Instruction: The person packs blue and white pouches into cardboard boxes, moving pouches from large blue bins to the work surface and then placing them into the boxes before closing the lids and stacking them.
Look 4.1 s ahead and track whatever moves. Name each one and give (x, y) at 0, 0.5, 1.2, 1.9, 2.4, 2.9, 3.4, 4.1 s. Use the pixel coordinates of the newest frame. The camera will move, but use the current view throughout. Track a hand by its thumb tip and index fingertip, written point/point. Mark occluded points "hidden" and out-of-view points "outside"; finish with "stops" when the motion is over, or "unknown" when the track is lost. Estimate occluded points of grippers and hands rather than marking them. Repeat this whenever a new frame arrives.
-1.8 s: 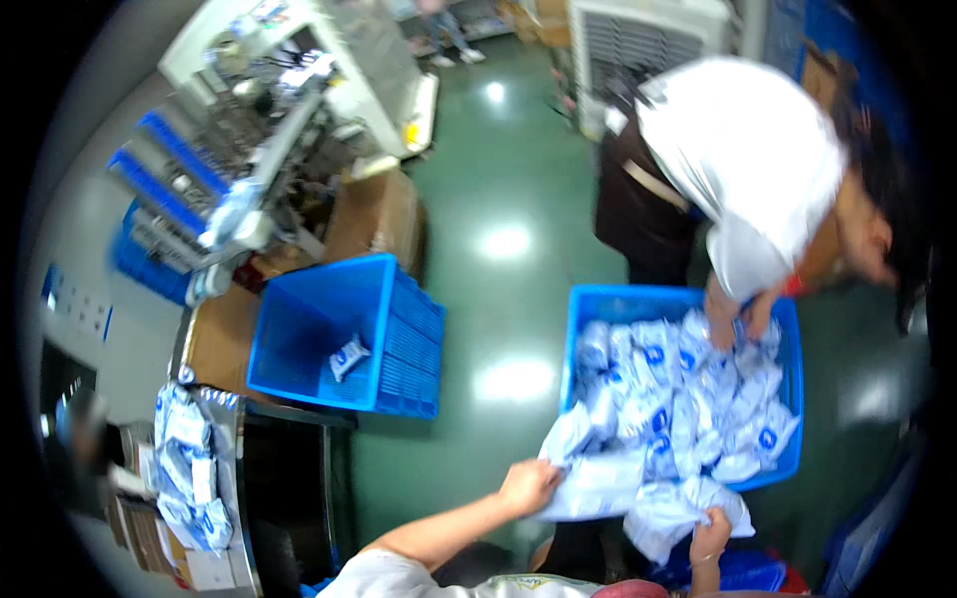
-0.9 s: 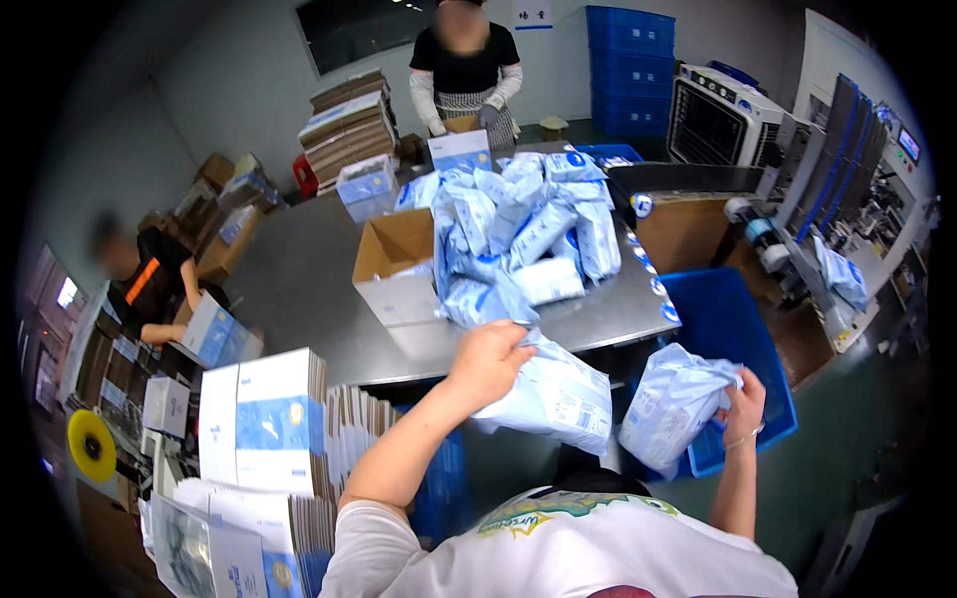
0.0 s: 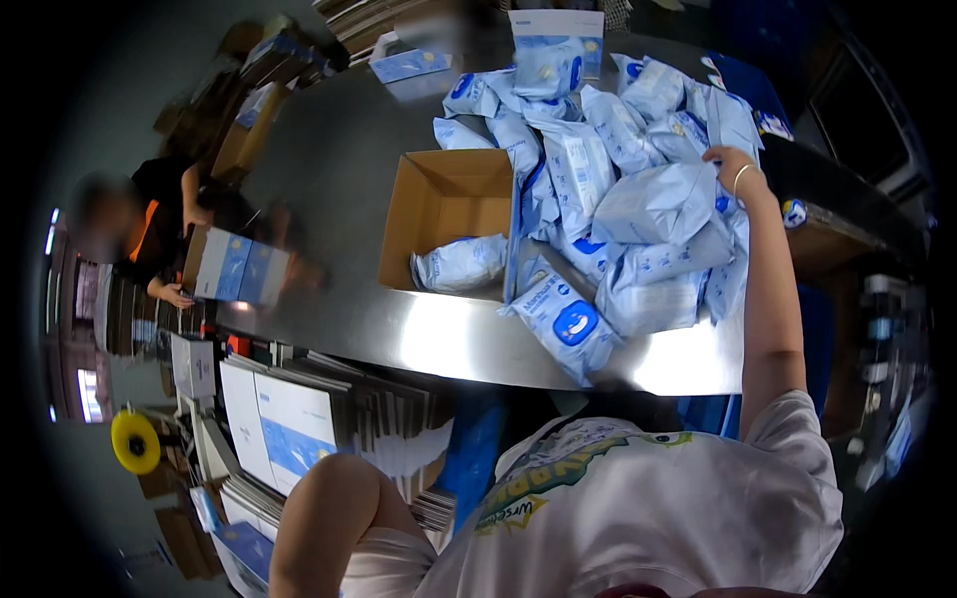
white and blue cardboard box: (449, 224) (437, 224) (406, 315) (400, 305) (404, 322) stops
blue and white pouch: (565, 321) (565, 321) (565, 321) (565, 321) (561, 317) (534, 348) (377, 304) (404, 305)
blue and white pouch: (652, 302) (652, 302) (652, 302) (652, 302) (637, 301) (607, 367) (387, 289) (421, 288)
blue and white pouch: (461, 263) (461, 263) (393, 330) (384, 337) stops
right hand: (709, 161)/(700, 152) (490, 288)/(456, 253) (405, 361)/(402, 348) (492, 279)/(492, 253) (655, 318)/(646, 280) (630, 376)/(609, 346) (407, 310)/(416, 245) (424, 266)/(414, 248)

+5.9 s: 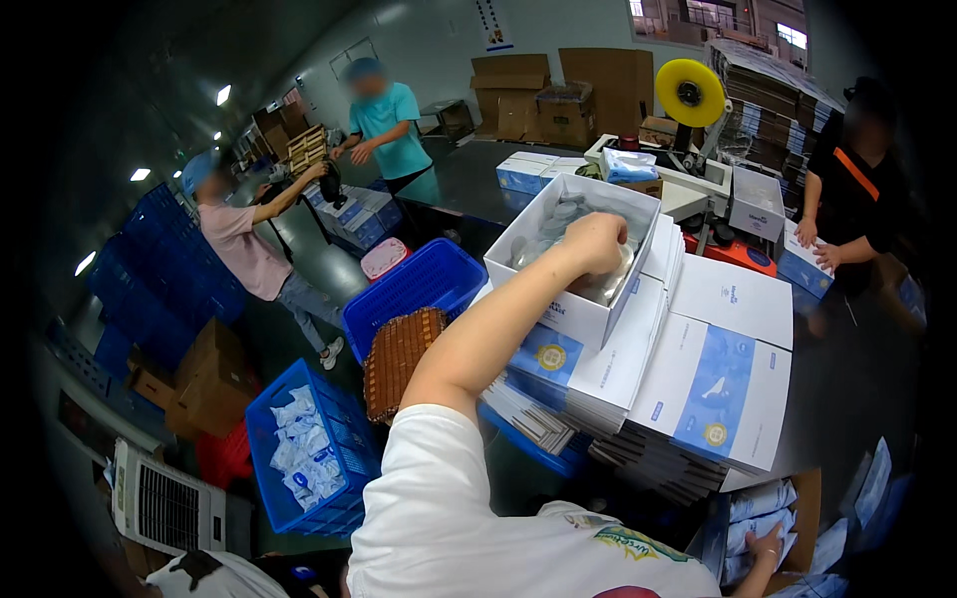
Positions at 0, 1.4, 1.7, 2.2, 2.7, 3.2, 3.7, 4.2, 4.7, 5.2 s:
white and blue cardboard box: (763, 531) (763, 531) (763, 531) (763, 531) (747, 538) (745, 544) (834, 317) stops
blue and white pouch: (760, 531) (760, 531) (760, 531) (760, 531) (760, 531) (773, 539) (842, 362) hidden hidden hidden
blue and white pouch: (755, 564) (755, 564) (755, 564) (755, 564) (755, 564) (751, 567) (842, 378) hidden hidden hidden
blue and white pouch: (763, 499) (763, 499) (763, 499) (763, 499) (763, 499) (791, 512) (844, 344) hidden hidden hidden
white and blue cardboard box: (721, 359) (721, 359) (721, 359) (721, 359) (721, 359) (721, 359) (731, 367) (748, 375) (788, 583) (729, 590)
left hand: (615, 261)/(619, 246) (787, 511)/(781, 511) (757, 482)/(752, 483) (571, 152)/(562, 154) (545, 192)/(536, 187) (685, 457)/(704, 448) (681, 442)/(683, 389) (687, 480)/(701, 419) (766, 567)/(804, 514) (785, 556)/(791, 511)
right hand: (747, 541)/(785, 521) (785, 543)/(787, 539) (788, 540)/(793, 536) (781, 548)/(788, 537) outside/(737, 595) outside (788, 418)/(778, 423) (779, 473)/(800, 438) unknown

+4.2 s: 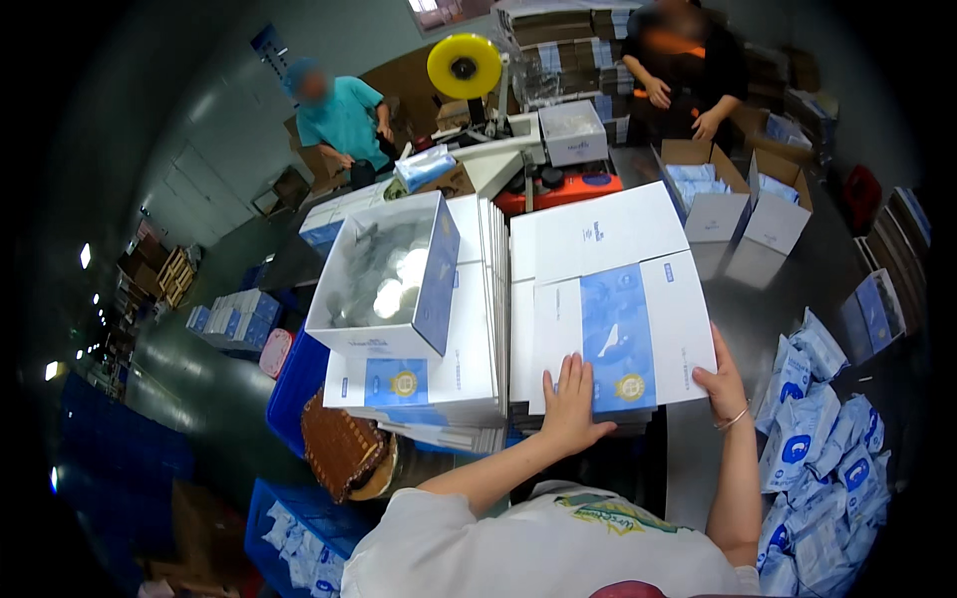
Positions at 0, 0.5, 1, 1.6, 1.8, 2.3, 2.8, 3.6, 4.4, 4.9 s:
white and blue cardboard box: (616, 299) (787, 456) (728, 491) (735, 500) (732, 494) (727, 482) (737, 463) (719, 478) (721, 471) (722, 466)
left hand: (611, 422)/(589, 364) (745, 460)/(756, 393) (769, 432)/(750, 387) (662, 532)/(719, 466) (662, 527)/(692, 480) (715, 451)/(716, 418) (720, 495)/(719, 474) (667, 502)/(674, 483) (646, 513)/(670, 493) (649, 486)/(668, 476)
right hand: (699, 373)/(707, 327) (795, 589)/(818, 564) outside/(742, 562) (704, 561)/(701, 549) (723, 556)/(712, 550) (731, 527)/(768, 490) (693, 537)/(705, 527) (758, 509)/(775, 499) (783, 450)/(784, 439) (781, 455)/(779, 445)

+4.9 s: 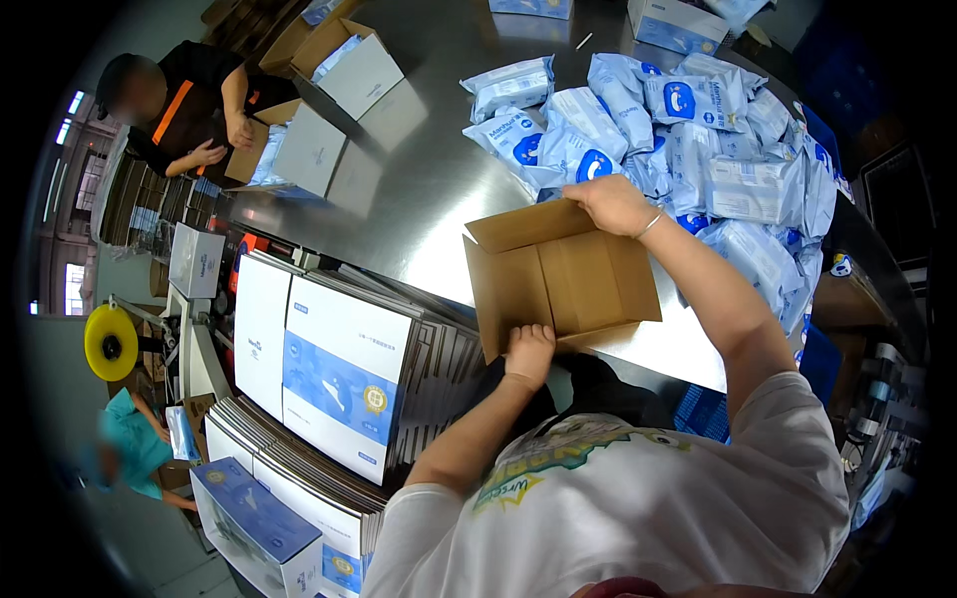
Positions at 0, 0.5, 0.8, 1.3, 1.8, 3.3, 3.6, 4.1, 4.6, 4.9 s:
white and blue cardboard box: (559, 277) (556, 298) (558, 302) (558, 305) (554, 284) (660, 303) (635, 290) (598, 270) (565, 254) (544, 253)
blue and white pouch: (580, 161) (580, 161) (571, 165) (576, 290) (507, 294) hidden hidden hidden (496, 254) (496, 254)
blue and white pouch: hidden hidden hidden hidden hidden hidden (868, 522) (872, 503) (886, 483) (886, 483)
blue and white pouch: hidden hidden hidden hidden hidden hidden hidden hidden (763, 264) (737, 248)
left hand: (543, 357)/(542, 332) (486, 313)/(461, 272) (486, 309)/(467, 276) (489, 304)/(475, 268) (481, 307)/(468, 275) (701, 290)/(703, 265) (731, 325)/(735, 304) (739, 337)/(746, 317) (666, 319)/(666, 297) (642, 337)/(648, 313)
right hand: (588, 203)/(574, 200) (597, 162)/(591, 128) (597, 202)/(593, 142) (606, 280)/(582, 239) (518, 284)/(513, 263) (850, 464)/(852, 453) (851, 503)/(845, 508) (861, 498)/(848, 509) (762, 323)/(781, 293) (741, 283)/(750, 237)

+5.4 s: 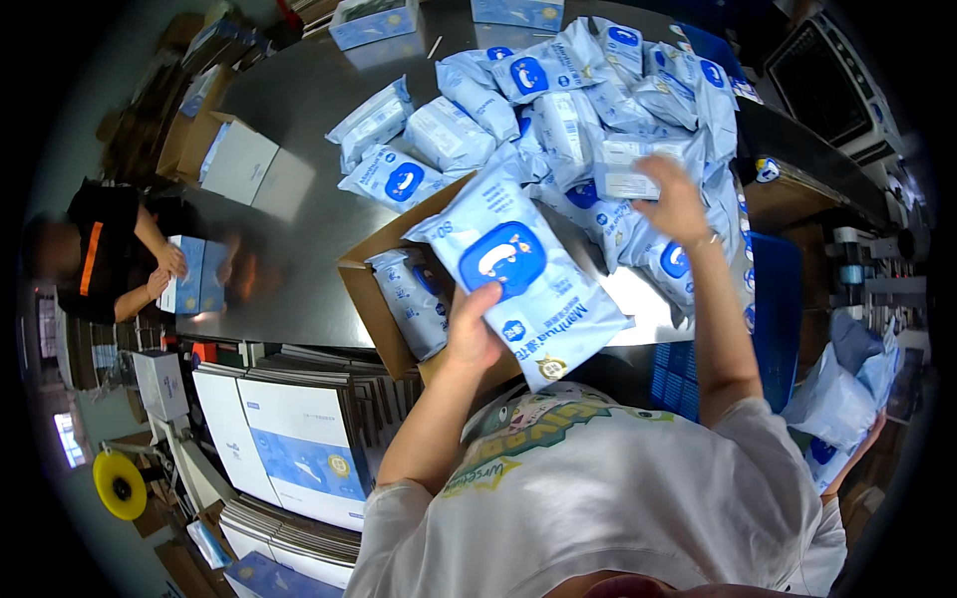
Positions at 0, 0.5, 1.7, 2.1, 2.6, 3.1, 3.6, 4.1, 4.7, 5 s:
blue and white pouch: (516, 272) (427, 282) (435, 274) (423, 272) (425, 283) stops
blue and white pouch: (646, 164) (601, 207) (459, 243) (454, 245) (456, 255) stops
small shiny round disc: hidden hidden hidden hidden hidden outside outside (347, 385) (438, 253) (468, 281)
left hand: (494, 287)/(504, 257) (415, 286)/(407, 260) (465, 278)/(423, 260) (483, 310)/(446, 284) outside outside outside (330, 386)/(332, 388) (397, 315)/(391, 304) (227, 562)/(217, 560)
right hand: (638, 203)/(637, 171) (637, 223)/(620, 185) (450, 256)/(461, 207) (470, 282)/(462, 242) (444, 261)/(442, 222) (441, 260)/(438, 219) (443, 273)/(434, 230) (373, 329)/(353, 318) (434, 256)/(427, 245) (509, 222)/(508, 206)

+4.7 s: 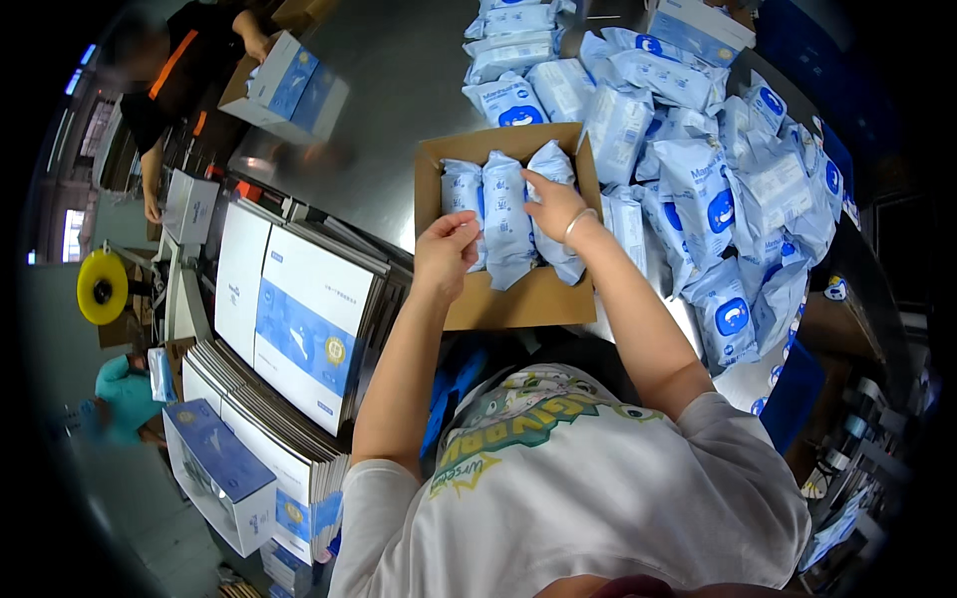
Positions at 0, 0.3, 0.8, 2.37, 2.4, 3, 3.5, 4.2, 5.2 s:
white and blue cardboard box: (508, 221) (508, 221) (519, 237) (276, 108) stops
blue and white pouch: (556, 206) (556, 206) (556, 248) hidden hidden hidden hidden hidden hidden
small shiny round disc: (534, 194) (550, 233) (534, 266) hidden hidden hidden hidden hidden hidden
white and blue cardboard box: (295, 306) (295, 306) (295, 306) (307, 182) (332, 184) (495, 234) (477, 206) (519, 203) (508, 245)
blue and white pouch: hidden hidden hidden hidden hidden hidden hidden (633, 254) (518, 240)
left hand: (472, 229)/(469, 216) (171, 395)/(162, 389) (200, 471)/(182, 466) (373, 309)/(305, 275) (377, 286)/(306, 251) (428, 275)/(417, 202) (456, 250)/(383, 203) (475, 253)/(462, 247) (582, 336)/(583, 325)
right hand: (528, 195)/(526, 182) (616, 199)/(620, 186) (621, 287)/(609, 264) (527, 224)/(488, 137) (569, 240)/(527, 153) (576, 243)/(579, 194) (471, 153)/(461, 99) (582, 265)/(590, 240) (535, 236)/(530, 234)

